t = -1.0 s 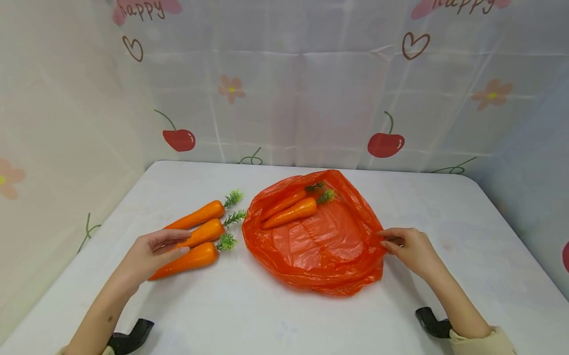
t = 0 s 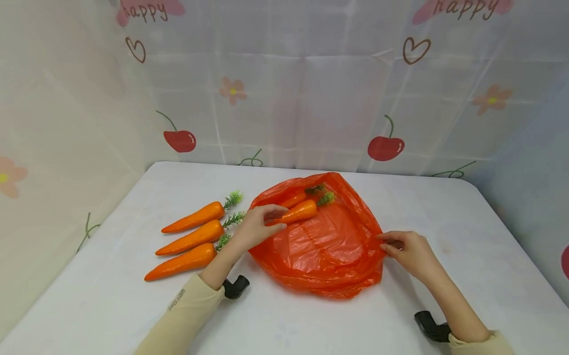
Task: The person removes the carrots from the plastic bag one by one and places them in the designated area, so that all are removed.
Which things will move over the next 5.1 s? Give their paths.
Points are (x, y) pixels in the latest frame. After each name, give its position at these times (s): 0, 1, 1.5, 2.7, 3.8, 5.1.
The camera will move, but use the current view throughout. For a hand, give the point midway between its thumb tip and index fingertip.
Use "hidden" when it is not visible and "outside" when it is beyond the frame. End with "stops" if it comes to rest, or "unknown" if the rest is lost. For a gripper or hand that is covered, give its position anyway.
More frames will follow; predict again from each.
orange toy carrot: (296, 213) (298, 216) (299, 219) (298, 235) (264, 245) (193, 277)
left hand: (290, 219) (289, 224) (290, 225) (286, 239) (244, 251) (172, 286)

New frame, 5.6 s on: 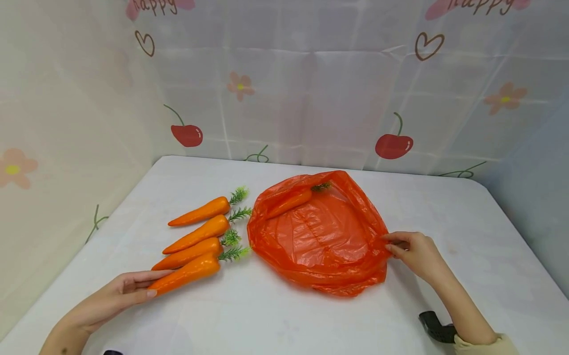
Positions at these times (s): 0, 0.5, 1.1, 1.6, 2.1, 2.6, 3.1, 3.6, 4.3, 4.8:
orange toy carrot: (189, 273) (188, 275) (188, 269) (187, 270) (185, 268) (183, 267) (181, 270) (181, 273) (181, 276) (177, 280)
left hand: (167, 283) (165, 280) (168, 275) (166, 276) (164, 274) (162, 273) (161, 274) (161, 275) (159, 274) (163, 258)

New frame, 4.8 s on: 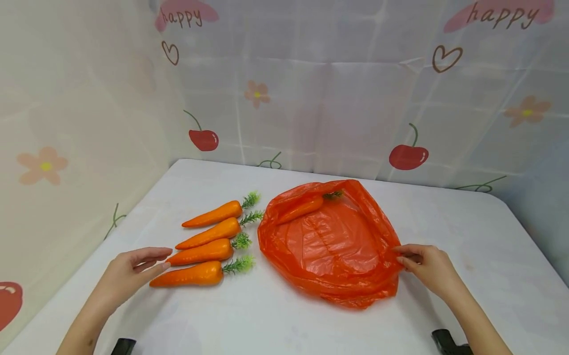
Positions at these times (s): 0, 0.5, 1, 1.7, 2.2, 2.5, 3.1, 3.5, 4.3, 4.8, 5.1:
orange toy carrot: (303, 208) (303, 208) (303, 208) (308, 209) (314, 217) (317, 221) (323, 230) (325, 241) (320, 247) (316, 240) (308, 237)
left hand: (176, 257) (267, 221) (309, 215) (309, 214) (312, 218) (317, 225) (323, 233) (322, 244) (315, 244) (303, 233) (293, 230)

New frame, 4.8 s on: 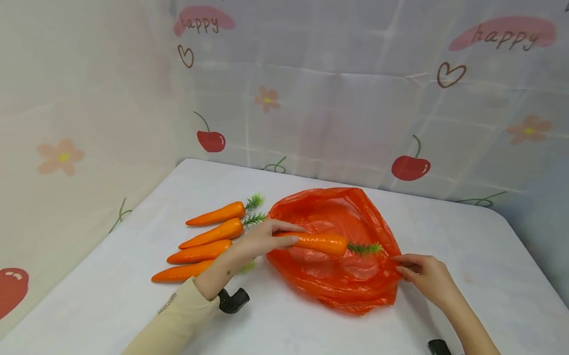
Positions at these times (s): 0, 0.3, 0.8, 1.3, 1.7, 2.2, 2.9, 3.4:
orange toy carrot: (318, 243) (311, 238) (273, 218) (233, 199) (218, 191) (221, 192) (224, 197) (225, 199)
left hand: (305, 236) (295, 232) (260, 217) (218, 199) (204, 190) (208, 189) (212, 197) (216, 202)

